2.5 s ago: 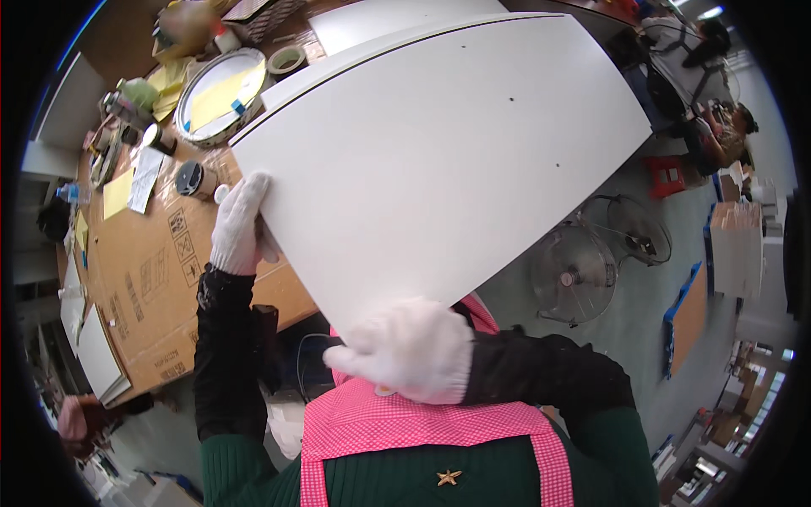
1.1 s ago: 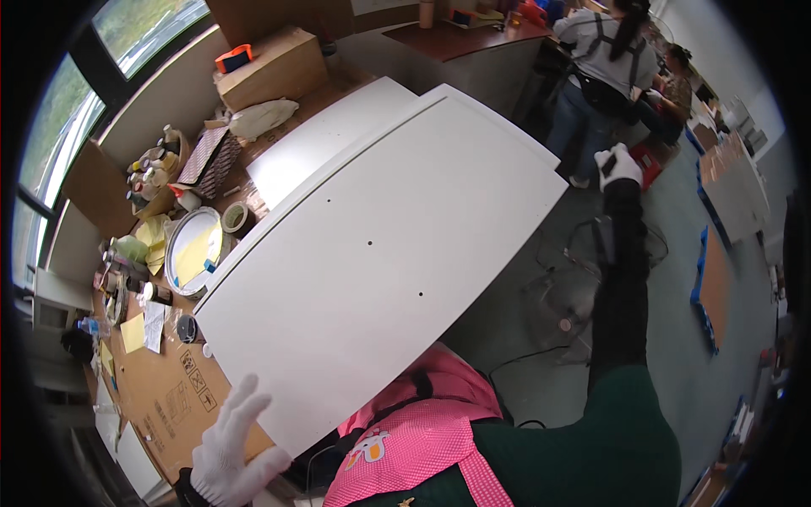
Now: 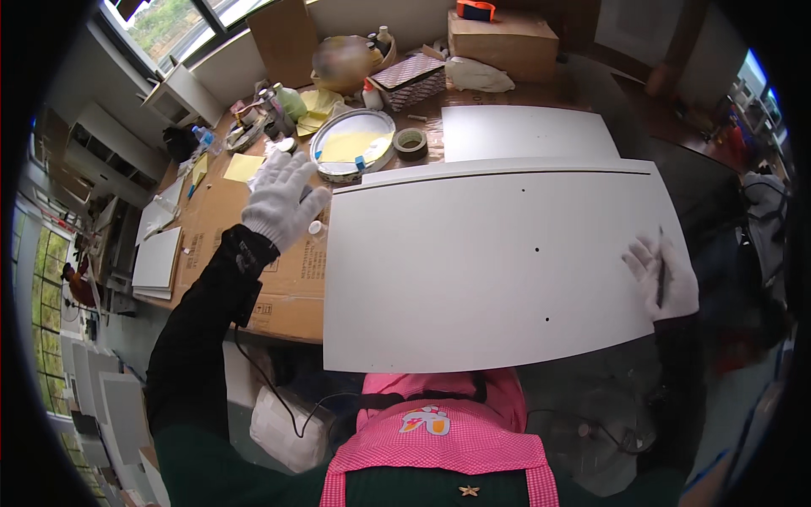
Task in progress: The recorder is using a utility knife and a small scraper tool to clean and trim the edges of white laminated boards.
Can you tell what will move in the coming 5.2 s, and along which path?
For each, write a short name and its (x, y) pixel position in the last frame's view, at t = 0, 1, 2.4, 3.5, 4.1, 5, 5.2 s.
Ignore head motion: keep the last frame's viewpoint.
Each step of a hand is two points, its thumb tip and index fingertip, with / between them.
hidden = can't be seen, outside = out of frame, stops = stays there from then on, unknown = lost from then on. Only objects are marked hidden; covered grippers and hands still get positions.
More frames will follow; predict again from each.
white laminated board with groove and holes: (507, 260) (513, 266) (513, 266) (570, 255) (549, 112) (540, 135) (539, 137)
small metal scraper blade: (661, 273) (700, 241) (509, 442) (664, 408) (659, 130) (630, 150) (664, 141)
left hand: (330, 200)/(314, 166) (308, 230)/(295, 204) (383, 459)/(396, 463) (426, 156)/(407, 156) (436, 107)/(420, 112) (441, 130)/(439, 132) (446, 74)/(443, 83)
right hand: (666, 241)/(647, 233) (707, 229)/(703, 232) (518, 433)/(510, 436) (682, 380)/(670, 392) (659, 124)/(664, 135) (626, 145)/(629, 153) (657, 128)/(654, 133)

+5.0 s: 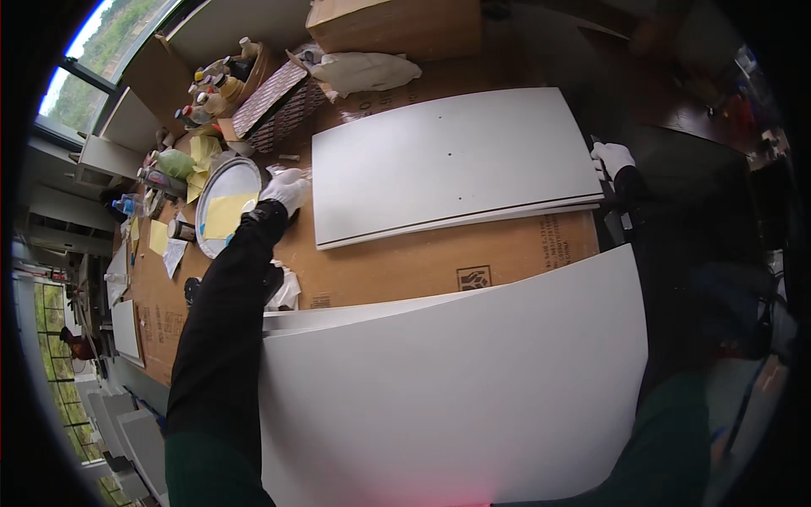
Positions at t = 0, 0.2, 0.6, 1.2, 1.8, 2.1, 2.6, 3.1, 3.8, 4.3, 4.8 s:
white laminated board with groove and holes: (463, 393) (463, 393) (463, 393) (424, 382) (425, 381) (426, 381) (422, 378) (422, 383) (405, 389) (415, 383) (417, 386)
small metal scraper blade: (598, 155) (653, 150) (626, 227) (625, 236) (628, 226) (604, 263) (586, 257) (566, 263) (430, 306) (452, 283) (581, 250)
left hand: (309, 182)/(312, 179) (241, 155)/(259, 151) (255, 429)/(233, 352) (358, 300)/(327, 249) unknown
right hand: (593, 148)/(597, 157) (644, 130)/(638, 136) (648, 233)/(640, 243) (611, 256)/(613, 243) (621, 246)/(622, 231) (585, 283)/(596, 258) (598, 277)/(609, 249) (571, 287)/(585, 260) (453, 328)/(468, 295) (471, 307)/(473, 275) (578, 280)/(586, 259)

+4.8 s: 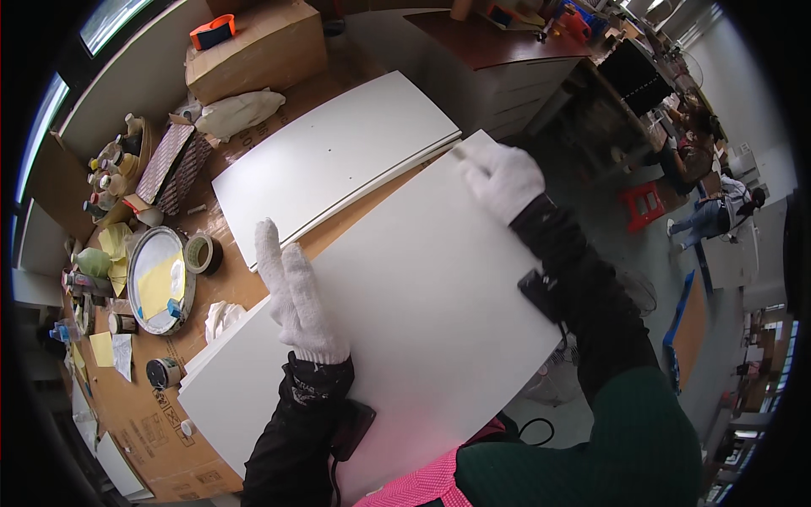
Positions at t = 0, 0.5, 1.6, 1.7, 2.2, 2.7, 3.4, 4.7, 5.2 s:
white laminated board with groove and holes: (393, 317) (394, 320) (333, 387) (333, 387) (332, 390) (335, 391) (341, 386) (343, 366) (345, 371)
small metal scraper blade: (460, 155) (483, 136) (353, 235) (420, 213) (348, 245) (234, 303) (271, 310) (232, 361) (295, 269)
left hand: (307, 262)/(283, 225) (287, 262)/(272, 223) (144, 467)/(129, 417) (175, 469)/(157, 431) (248, 449)/(215, 414) (247, 448)/(215, 414) (247, 448)/(215, 414) (244, 451)/(211, 415) (239, 467)/(232, 439)
right hand: (468, 174)/(467, 160) (488, 147)/(486, 133) (345, 260)/(352, 252) (401, 225)/(407, 218) (330, 261)/(344, 255) (243, 323)/(239, 305) (275, 328)/(272, 300) (248, 375)/(245, 366) (289, 284)/(296, 267)

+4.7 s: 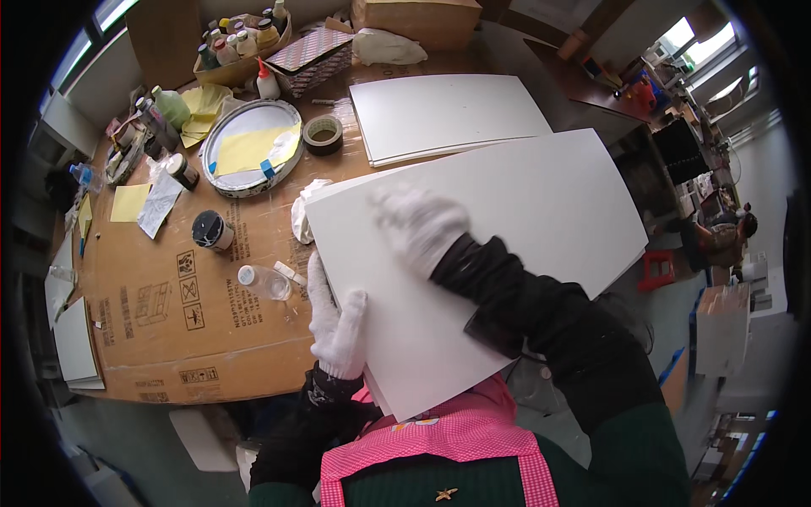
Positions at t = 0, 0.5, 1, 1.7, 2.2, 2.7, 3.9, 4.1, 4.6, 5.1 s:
white laminated board with groove and holes: (469, 247) (464, 255) (464, 255) (464, 255) (485, 242) (510, 239) (580, 237) (580, 237) (580, 237) (530, 269)
small metal scraper blade: (378, 200) (474, 148) (552, 175) (462, 325) (596, 270) hidden hidden (650, 28) (627, 181) hidden
left hand: (356, 293)/(315, 251) (288, 344)/(284, 315) (260, 347)/(280, 337) (290, 355)/(291, 310) (353, 368)/(318, 312) (323, 305)/(303, 277) (727, 183)/(701, 194) (735, 211)/(685, 195) (230, 233)/(216, 211) (254, 250)/(256, 271)
right hand: (390, 219)/(387, 211) (466, 156)/(471, 150) (551, 174)/(549, 168) (480, 343)/(478, 338) (606, 238)/(572, 225) (634, 213)/(632, 227) (618, 19)/(613, 12) outside (625, 184)/(622, 188) (613, 233)/(613, 223)

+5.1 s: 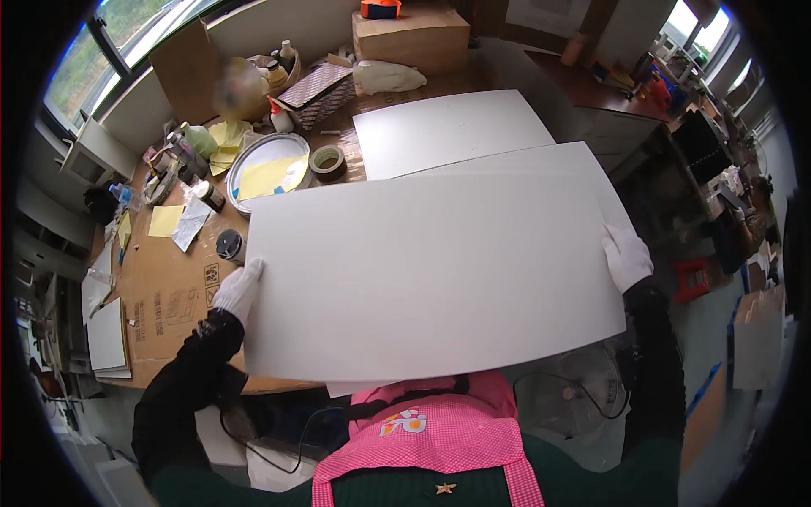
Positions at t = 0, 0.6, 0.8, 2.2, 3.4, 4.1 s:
white laminated board with groove and holes: (437, 266) (506, 197) (480, 143) (624, 337) (644, 348) (639, 341)
left hand: (256, 260)/(262, 279) (153, 244)/(142, 228) (157, 222)/(140, 213) (556, 319)/(562, 295) (549, 298)/(548, 279) (543, 291)/(540, 273)
right hand: (608, 238)/(609, 227) (688, 127)/(673, 125) (707, 80)/(704, 70) (635, 290)/(625, 279) (634, 284)/(619, 275) (630, 280)/(618, 270)

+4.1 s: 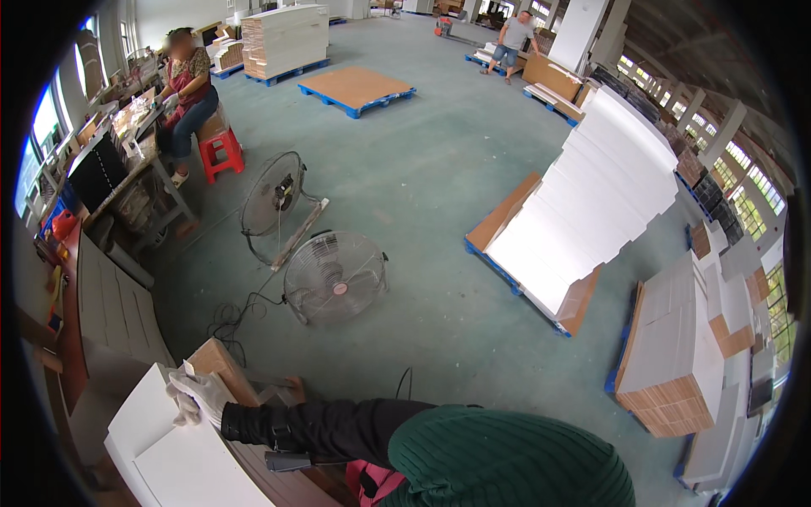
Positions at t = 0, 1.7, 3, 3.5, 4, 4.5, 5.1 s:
white laminated board with groove and holes: (196, 469) outside stops
small metal scraper blade: (189, 373) (196, 355) (193, 347) (196, 347) (199, 346) (212, 428) (141, 449)
left hand: (231, 488)/(222, 477) outside outside unknown
right hand: (175, 373)/(175, 390) (191, 365)/(194, 363) (203, 357)/(191, 349) (287, 492)/(277, 498) (204, 348)/(196, 339) (211, 414)/(206, 428) (137, 439)/(136, 446)

